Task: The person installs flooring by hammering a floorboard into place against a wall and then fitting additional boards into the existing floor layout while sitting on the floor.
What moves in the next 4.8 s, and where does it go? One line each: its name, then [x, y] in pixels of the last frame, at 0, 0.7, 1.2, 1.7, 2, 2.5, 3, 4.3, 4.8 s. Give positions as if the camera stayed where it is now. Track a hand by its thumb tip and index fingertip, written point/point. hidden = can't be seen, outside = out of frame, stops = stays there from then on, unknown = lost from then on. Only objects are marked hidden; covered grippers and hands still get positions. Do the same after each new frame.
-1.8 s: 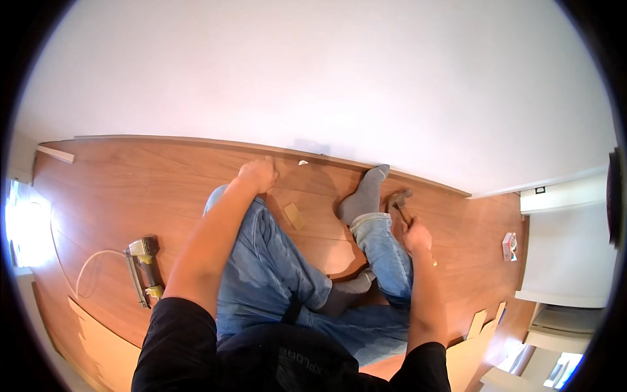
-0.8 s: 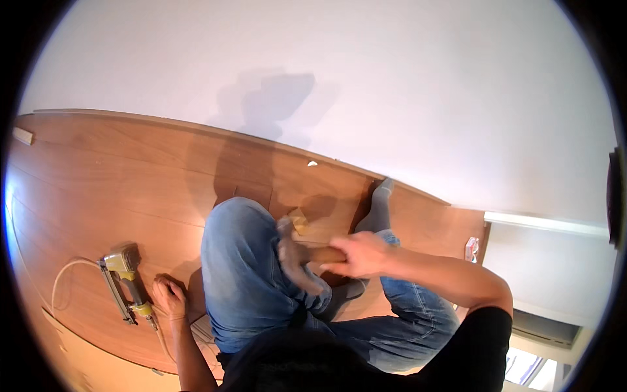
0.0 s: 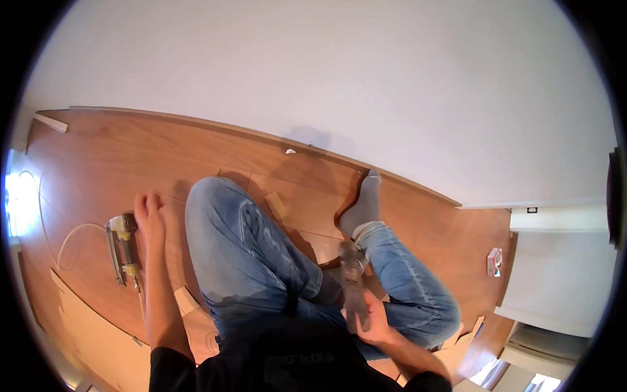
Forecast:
claw hammer with wooden handle: [355, 289] [353, 270] [345, 234] [344, 208] [345, 207] [348, 204] [348, 211] [350, 227] [354, 218]
left hand: [152, 192]/[156, 196] [327, 168]/[326, 171] [328, 165]/[327, 169] [329, 168]/[328, 171] [329, 170]/[328, 173] [331, 171]/[328, 175] [331, 172]/[328, 176] [334, 177]/[330, 181] [335, 175]/[332, 179]
right hand: [342, 311]/[346, 300] [348, 289]/[350, 284] [357, 243]/[367, 232] [355, 216]/[367, 204] [358, 214]/[368, 202] [360, 211]/[370, 200] [360, 219]/[368, 206] [365, 229]/[373, 216] [368, 222]/[377, 209]

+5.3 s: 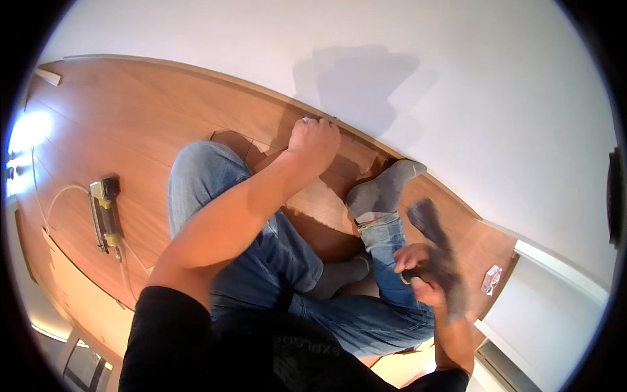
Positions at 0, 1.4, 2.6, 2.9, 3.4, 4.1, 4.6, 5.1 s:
claw hammer with wooden handle: [437, 257] [389, 123] [361, 150] [361, 158] [362, 144] [361, 143] [350, 181] [354, 176]
left hand: [324, 138]/[321, 140] [323, 113]/[320, 105] [317, 101]/[314, 102] [319, 103]/[315, 104] [321, 105]/[317, 105] [321, 106]/[317, 106] stops
right hand: [411, 277]/[407, 264] [372, 102]/[384, 103] [381, 154]/[394, 141] [382, 159]/[393, 146] [382, 159]/[394, 146] [377, 153]/[393, 142] [372, 188]/[382, 169] [372, 176]/[384, 162]

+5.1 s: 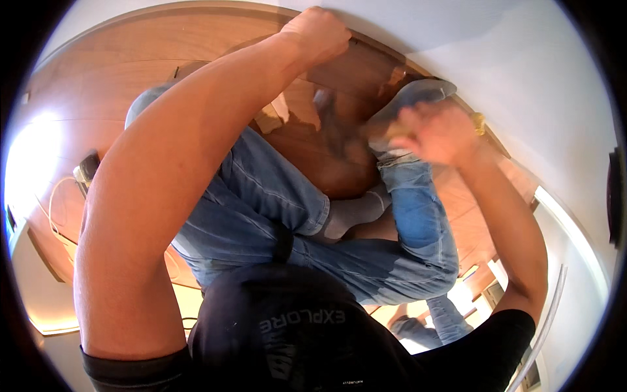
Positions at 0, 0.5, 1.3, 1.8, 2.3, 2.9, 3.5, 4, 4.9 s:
claw hammer with wooden handle: [370, 132] [380, 103] [373, 118] [377, 107] [381, 109] [378, 110] hidden hidden [375, 100]
left hand: [316, 44]/[312, 45] [328, 50]/[321, 48] [321, 50]/[319, 50] [325, 54]/[320, 53] [323, 55]/[322, 57] [326, 58]/[322, 57] [330, 55]/[328, 52] [344, 46]/[345, 44] [304, 66]/[317, 57]
right hand: [393, 136]/[410, 115] [405, 122]/[424, 107] [405, 130]/[423, 111] [403, 125]/[422, 113] [405, 128]/[424, 112] [400, 130]/[421, 117] [395, 137]/[411, 126] [398, 130]/[405, 123] [397, 122]/[416, 109]

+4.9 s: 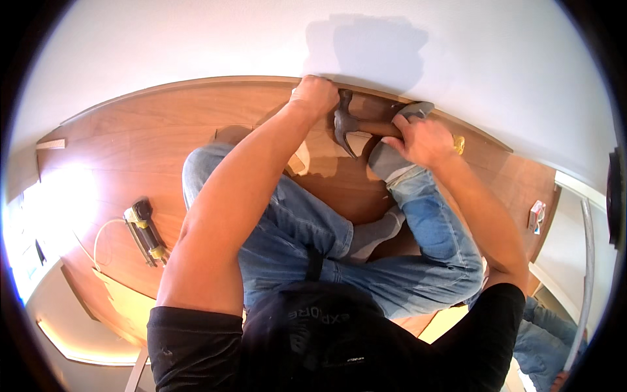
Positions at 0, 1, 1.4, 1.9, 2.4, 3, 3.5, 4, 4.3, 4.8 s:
claw hammer with wooden handle: [368, 126] [360, 162] [370, 146] [375, 131] [414, 212] [476, 197] [463, 184] [456, 185] stops
left hand: [310, 112]/[318, 103] [325, 102]/[323, 102] [310, 117]/[320, 104] [320, 106]/[322, 102] [319, 92]/[320, 91] [279, 118]/[275, 103] [329, 122]/[327, 112] [332, 120]/[323, 112] [336, 121]/[323, 117] [334, 122]/[330, 118]
right hand: [388, 139]/[403, 125] [382, 170]/[395, 151] [391, 152]/[405, 137] [391, 147]/[408, 133] [418, 236]/[434, 229] [477, 215]/[485, 220] [465, 200]/[472, 205] [457, 201]/[466, 203] [453, 202]/[464, 199] [453, 202]/[463, 196]

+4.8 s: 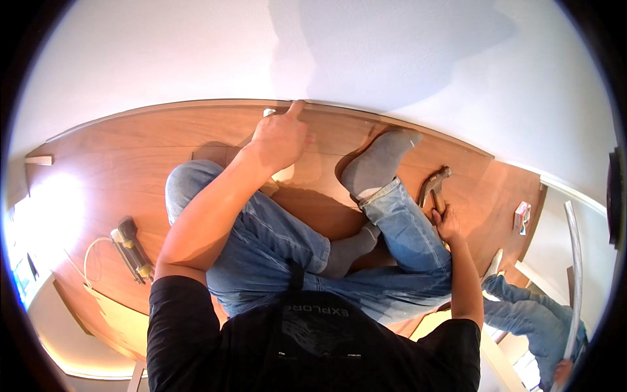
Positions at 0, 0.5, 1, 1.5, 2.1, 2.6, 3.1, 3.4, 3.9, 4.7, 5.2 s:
claw hammer with wooden handle: [437, 196] [436, 195] [434, 195] [437, 194] [437, 193] [437, 191] [437, 191] [436, 191] [438, 191] [437, 177] [437, 180]
left hand: [307, 141]/[304, 137] [308, 140]/[299, 134] [309, 138]/[303, 133] [316, 154]/[313, 144] [247, 123]/[236, 120] [278, 109]/[264, 118] [291, 109]/[278, 116] [326, 116]/[321, 128] [325, 106]/[325, 117] [303, 126]/[291, 123] [291, 167]/[290, 160]
right hand: [433, 211]/[444, 204] [434, 210]/[445, 202] [431, 210]/[444, 201] [434, 209]/[445, 202] [434, 208]/[444, 202] [435, 207]/[443, 198] [435, 206]/[444, 197] [434, 205]/[445, 195] [436, 205]/[447, 195] [437, 194]/[447, 192] [447, 195]/[451, 194]

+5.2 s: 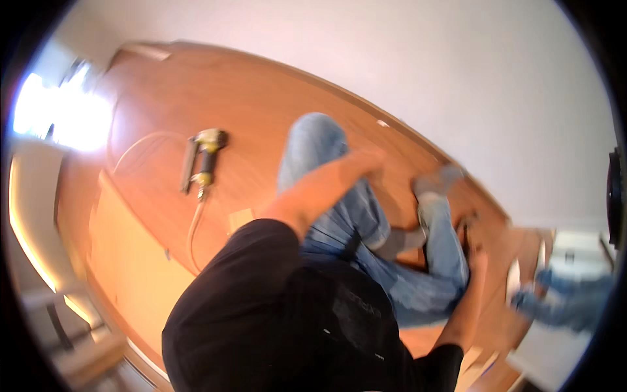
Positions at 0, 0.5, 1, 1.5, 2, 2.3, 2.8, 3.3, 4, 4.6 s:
claw hammer with wooden handle: [465, 233] [467, 222] [467, 222] [467, 222] [467, 222] [467, 222] [467, 222] [467, 222] [468, 217] [403, 153]
left hand: [374, 172]/[373, 168] [382, 60]/[382, 59] [431, 37]/[437, 30] [381, 36]/[386, 32] [388, 38]/[393, 33] [389, 40]/[394, 34] [381, 44]/[386, 41] [387, 103]/[385, 102] [375, 121]/[391, 116] [386, 125]/[394, 123]
right hand: [472, 243]/[475, 247] [458, 238]/[469, 241] [406, 179]/[407, 182] [399, 133]/[400, 143] [397, 133]/[399, 143] [393, 132]/[396, 142] [392, 130]/[394, 141] [449, 197]/[451, 198] [467, 222]/[470, 212] [394, 161]/[399, 150]

